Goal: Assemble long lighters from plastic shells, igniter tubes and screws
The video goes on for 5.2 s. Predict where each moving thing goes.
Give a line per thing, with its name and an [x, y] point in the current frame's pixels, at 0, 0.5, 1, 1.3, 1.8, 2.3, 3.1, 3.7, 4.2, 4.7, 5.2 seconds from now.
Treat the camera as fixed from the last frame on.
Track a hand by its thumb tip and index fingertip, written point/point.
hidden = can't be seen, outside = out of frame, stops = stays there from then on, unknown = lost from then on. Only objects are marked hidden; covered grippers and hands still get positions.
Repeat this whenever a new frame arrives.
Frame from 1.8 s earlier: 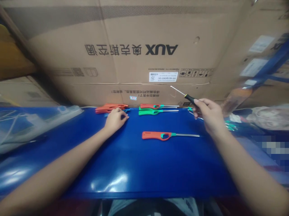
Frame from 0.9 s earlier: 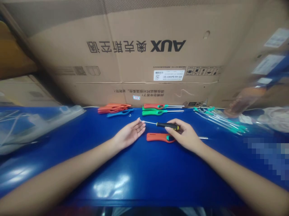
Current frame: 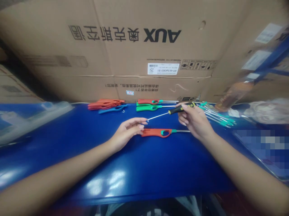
black and yellow screwdriver: [173, 111] [172, 120] [164, 128] [166, 126] [171, 122] [172, 124] [167, 133] [165, 127] [186, 112] [181, 116] [185, 114]
orange long lighter: [164, 133] [164, 133] [164, 133] [164, 133] [164, 133] [164, 133] [164, 133] [164, 133] [171, 135] [180, 135] [180, 136]
small screw: [147, 121] [153, 137] [149, 148] [150, 144] [152, 140] [153, 143] [155, 151] [155, 145] [166, 134] [168, 135] [164, 134]
left hand: [145, 127]/[147, 120] [155, 148]/[158, 138] [146, 143]/[154, 139] [150, 151]/[154, 140] [153, 144]/[155, 140] [154, 146]/[155, 145] [156, 155]/[156, 155] [156, 150]/[156, 146] [152, 140]/[154, 127] [167, 141]/[167, 133] [164, 136]/[164, 137]
right hand: [182, 105]/[178, 107] [178, 108]/[175, 112] [163, 120]/[163, 124] [168, 116]/[167, 119] [176, 110]/[173, 114] [174, 114]/[174, 116] [166, 140]/[167, 123] [157, 136]/[165, 112] [177, 118]/[191, 97] [173, 119]/[181, 101] [181, 115]/[193, 96]

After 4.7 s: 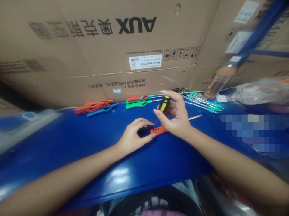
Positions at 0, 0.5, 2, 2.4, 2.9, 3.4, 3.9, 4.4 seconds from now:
black and yellow screwdriver: [162, 109] [165, 107] [157, 114] [156, 113] [153, 114] [159, 116] [152, 117] [160, 117]
left hand: [155, 135]/[155, 128] [152, 130]/[152, 132] [154, 138]/[157, 129] [154, 138]/[157, 129] [155, 139]/[157, 129] [155, 139]/[158, 129] [155, 138]/[161, 130] [154, 138]/[160, 130]
right hand: [155, 113]/[161, 94] [161, 108]/[170, 87] [152, 120]/[155, 100] [150, 120]/[151, 101] [158, 111]/[148, 101] [155, 112]/[153, 105] [157, 112]/[145, 105] [150, 118]/[151, 111]

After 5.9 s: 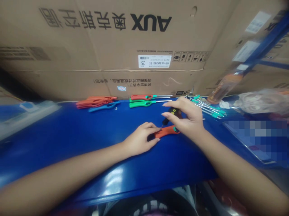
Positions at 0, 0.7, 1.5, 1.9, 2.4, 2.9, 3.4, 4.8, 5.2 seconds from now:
black and yellow screwdriver: [168, 118] [164, 116] [162, 119] [163, 117] [160, 117] [165, 118] [165, 117] [192, 98] [184, 109]
orange long lighter: [170, 130] [170, 131] [169, 130] [169, 130] [167, 130] [167, 130] [165, 129] [153, 132] [145, 103]
left hand: [160, 139]/[163, 132] [160, 140]/[163, 132] [160, 140]/[162, 132] [160, 140]/[163, 132] [160, 140]/[163, 133] [161, 140]/[163, 132] [161, 140]/[162, 132] [139, 133]/[142, 132] [138, 106]/[137, 108]
right hand: [166, 112]/[161, 105] [167, 111]/[156, 100] [163, 116]/[156, 111] [163, 113]/[158, 107] [161, 116]/[154, 106] [164, 120]/[159, 112] [160, 122]/[157, 111] [188, 100]/[188, 98] [186, 116]/[181, 113]

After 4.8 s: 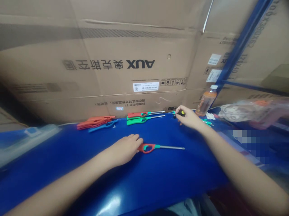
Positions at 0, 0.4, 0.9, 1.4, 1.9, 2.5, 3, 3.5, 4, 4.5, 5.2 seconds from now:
black and yellow screwdriver: [180, 113] [176, 123] [176, 123] [179, 123] [179, 123] [179, 123] [178, 123] [178, 124] hidden hidden [179, 125]
orange long lighter: [150, 148] [142, 120] [144, 117] stops
orange plastic shell half: hidden hidden hidden hidden hidden hidden hidden hidden hidden [125, 128] [141, 142]
left hand: [137, 149]/[139, 149] [134, 124]/[134, 126] [137, 120]/[136, 119] [137, 121]/[136, 119] [137, 124]/[137, 123] [138, 122]/[139, 118] [139, 126]/[140, 120] [136, 124]/[137, 117] [102, 123]/[98, 122] [130, 130]/[127, 132] [141, 147]/[143, 135]
right hand: [176, 116]/[176, 114] [179, 129]/[173, 127] [178, 128]/[175, 126] [178, 127]/[177, 125] [178, 127]/[176, 126] [178, 127]/[176, 125] [177, 127]/[176, 125] [177, 127]/[176, 125] [171, 126]/[170, 123] [164, 130]/[160, 122] [156, 144]/[153, 143]

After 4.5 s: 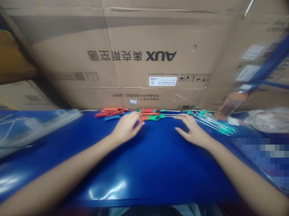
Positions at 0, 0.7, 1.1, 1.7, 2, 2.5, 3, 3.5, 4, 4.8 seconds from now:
orange plastic shell half: [138, 120] [153, 135] [156, 136] [160, 132] [163, 132] [159, 132] [160, 133] [160, 133] [162, 129] [162, 129]
orange plastic shell half: hidden [152, 139] [154, 140] [159, 137] [162, 136] [160, 148] [159, 144] [159, 144] [159, 142] [160, 140]
left hand: [143, 123]/[140, 124] [151, 141]/[155, 129] [151, 141]/[157, 132] [151, 139]/[154, 128] [151, 137]/[152, 131] [154, 141]/[156, 136] [149, 141]/[158, 137] [152, 144]/[158, 138] [151, 146]/[158, 138] [153, 143]/[156, 140]
right hand: [177, 128]/[174, 119] [167, 140]/[164, 139] [165, 144]/[165, 142] [170, 133]/[172, 135] [175, 128]/[177, 132] [168, 142]/[165, 137] [168, 140]/[166, 140] [168, 140]/[167, 139] [168, 138]/[166, 137] [205, 122]/[205, 121]

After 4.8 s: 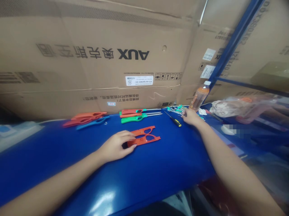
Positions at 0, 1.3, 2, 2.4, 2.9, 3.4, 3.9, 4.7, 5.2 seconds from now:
igniter with thin wires: hidden [150, 127] [148, 139] [148, 138] [148, 137] [150, 135] [148, 135] [148, 140] [147, 140]
left hand: [135, 145]/[138, 141] [143, 130]/[146, 136] [139, 138]/[142, 139] [139, 138]/[139, 138] [140, 136]/[138, 137] [140, 135]/[139, 136] [140, 135]/[140, 137] [138, 138]/[138, 141] [138, 139]/[139, 142]
right hand: [182, 116]/[182, 115] [159, 123]/[162, 129] [155, 138]/[163, 137] [154, 137]/[162, 136] [153, 138]/[162, 136] [154, 136]/[162, 134] [153, 133]/[163, 135] [156, 136]/[155, 138] [156, 136]/[153, 138]

